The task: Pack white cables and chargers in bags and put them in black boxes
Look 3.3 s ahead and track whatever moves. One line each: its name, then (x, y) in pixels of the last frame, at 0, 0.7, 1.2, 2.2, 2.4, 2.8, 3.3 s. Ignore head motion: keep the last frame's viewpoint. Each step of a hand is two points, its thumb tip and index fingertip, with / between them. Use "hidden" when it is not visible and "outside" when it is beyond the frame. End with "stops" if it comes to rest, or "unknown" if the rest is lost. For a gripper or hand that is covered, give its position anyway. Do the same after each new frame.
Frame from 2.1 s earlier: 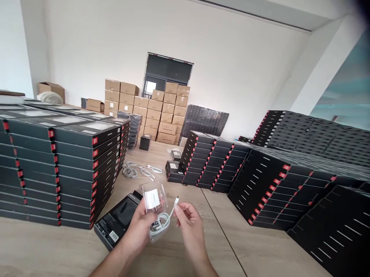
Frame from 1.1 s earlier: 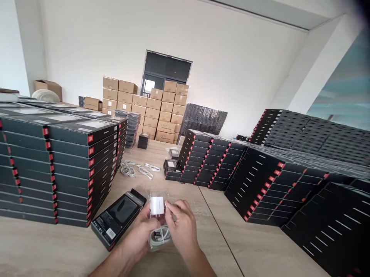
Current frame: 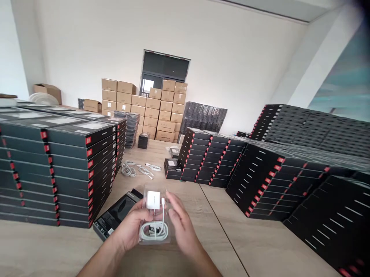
black retail box with window: (118, 215) (120, 217) (136, 214) (168, 217) (169, 220) (164, 221) (163, 225)
clear plastic tray with white charger: (154, 213) (173, 199) (172, 190) (175, 198) (172, 206) (163, 219) (163, 223)
coiled white cable: (154, 230) (164, 205) (160, 191) (168, 216) (166, 223) hidden hidden
left hand: (152, 220)/(159, 201) (142, 206)/(137, 188) (146, 219)/(153, 188) (168, 233)/(158, 186) (167, 222)/(156, 186) (156, 204)/(156, 196) (155, 206)/(159, 205)
right hand: (171, 206)/(167, 191) (187, 199)/(189, 193) (184, 197)/(189, 186) (191, 198)/(186, 191) (192, 196)/(185, 194) (179, 206)/(178, 203) (179, 209)/(177, 208)

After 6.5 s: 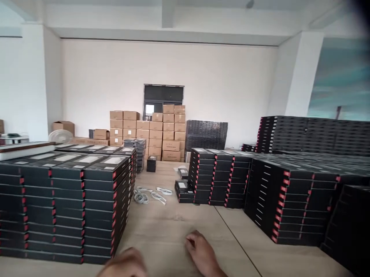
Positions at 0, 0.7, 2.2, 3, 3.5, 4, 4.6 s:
black retail box with window: (184, 188) (179, 188) (162, 249) (158, 245) (137, 252) stops
clear plastic tray with white charger: hidden hidden hidden hidden (196, 238) (188, 267) (180, 257)
round black label: hidden hidden hidden hidden (192, 248) outside hidden
left hand: (147, 228)/(146, 222) (165, 223)/(167, 229) (170, 266)/(186, 233) (168, 249)/(175, 221) (159, 236)/(153, 216) (177, 260)/(182, 237) (175, 263)/(178, 237)
right hand: (187, 239)/(185, 243) (180, 201)/(176, 193) (187, 258)/(176, 240) (178, 244)/(177, 239) (207, 217)/(206, 224) (187, 238)/(187, 233) unknown

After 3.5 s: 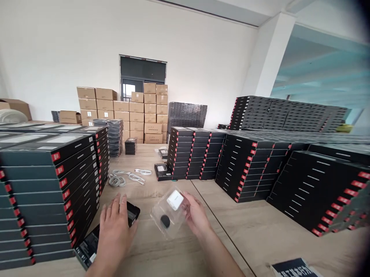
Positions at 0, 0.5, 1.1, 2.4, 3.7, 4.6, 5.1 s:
clear plastic tray with white charger: (171, 210) (161, 238) (155, 230) (158, 241) stops
coiled white cable: (136, 178) (136, 178) (136, 178) (153, 211) stops
round black label: (165, 221) (166, 264) hidden (159, 267) stops
left hand: (133, 215)/(127, 196) (152, 232)/(158, 211) (150, 235)/(155, 211) (146, 203)/(150, 209) (149, 206)/(150, 214) (146, 206)/(145, 214) (148, 216)/(147, 221)
right hand: (182, 190)/(182, 195) (162, 211)/(163, 206) unknown

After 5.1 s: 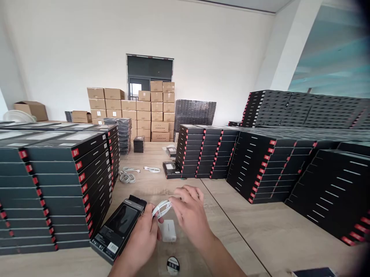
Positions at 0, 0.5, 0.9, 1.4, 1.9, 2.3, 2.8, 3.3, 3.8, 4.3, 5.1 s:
clear plastic tray with white charger: (170, 239) (170, 239) (170, 239) (170, 239) (168, 219) (161, 200) (155, 196) (154, 201) (144, 203) (151, 206) (158, 213)
coiled white cable: (162, 209) (162, 210) (161, 205) (191, 205) (192, 202) (174, 210) (163, 209) (160, 218) (153, 215) (160, 219) (164, 228)
round black label: (173, 265) (173, 265) (173, 265) (173, 265) (167, 240) hidden hidden hidden hidden hidden hidden
left hand: (161, 214)/(159, 218) (164, 215)/(162, 218) (166, 212)/(165, 216) (162, 224)/(157, 230) (163, 227)/(160, 234) (163, 207)/(155, 199) (158, 206)/(153, 198) (159, 206)/(153, 201) (152, 208)/(148, 192) (159, 212)/(151, 192) (163, 219)/(160, 195)
right hand: (173, 199)/(170, 204) (166, 201)/(165, 210) (167, 201)/(173, 194) (193, 188)/(193, 191) (196, 186)/(195, 190) (181, 192)/(174, 187) (179, 194)/(170, 187) (165, 206)/(163, 191) (171, 198)/(167, 196) (172, 196)/(178, 199) (170, 203)/(164, 198)

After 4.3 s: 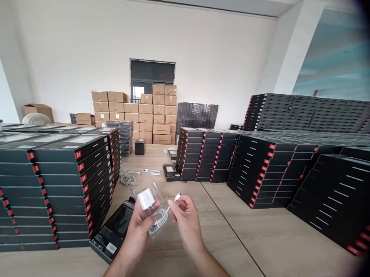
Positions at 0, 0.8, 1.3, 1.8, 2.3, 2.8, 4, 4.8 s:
black retail box with window: (114, 231) (114, 231) (114, 231) (114, 231) (114, 231) (114, 231) (120, 236) (136, 220)
clear plastic tray with white charger: (149, 207) (155, 214) (157, 216) (152, 216) (149, 214) (144, 214) (168, 200) (161, 199)
coiled white cable: (158, 220) (161, 230) (162, 235) (155, 235) (155, 228) (149, 229) (159, 207) (152, 211)
left hand: (157, 213)/(149, 193) (160, 220)/(157, 196) (164, 223)/(161, 203) (157, 222)/(158, 203) (150, 221)/(149, 199) (148, 222)/(146, 199) (138, 220)/(129, 206) (148, 225)/(150, 191)
right hand: (170, 198)/(175, 201) (167, 205)/(162, 200) (169, 207)/(162, 206) (166, 216)/(158, 205) (164, 210)/(154, 197) (159, 212)/(151, 196) (184, 198)/(185, 189) (186, 191)/(177, 183)

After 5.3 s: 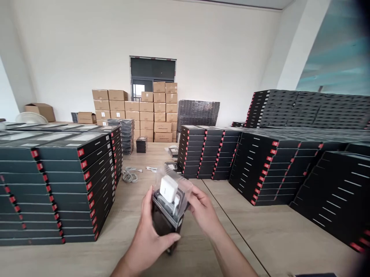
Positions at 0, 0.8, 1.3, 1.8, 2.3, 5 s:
black retail box with window: (166, 222) (169, 219) (166, 213) (167, 217) (167, 218) outside
clear plastic tray with white charger: (171, 195) (168, 222) (166, 213) (166, 216) (166, 217) hidden
left hand: (174, 231)/(150, 188) (161, 213)/(169, 199) (155, 207)/(158, 201) (154, 204)/(159, 200) (152, 202)/(159, 201) outside
right hand: (183, 190)/(177, 184) (183, 190)/(175, 188) (177, 198)/(174, 198) (175, 199)/(173, 201) (177, 205)/(173, 204) unknown

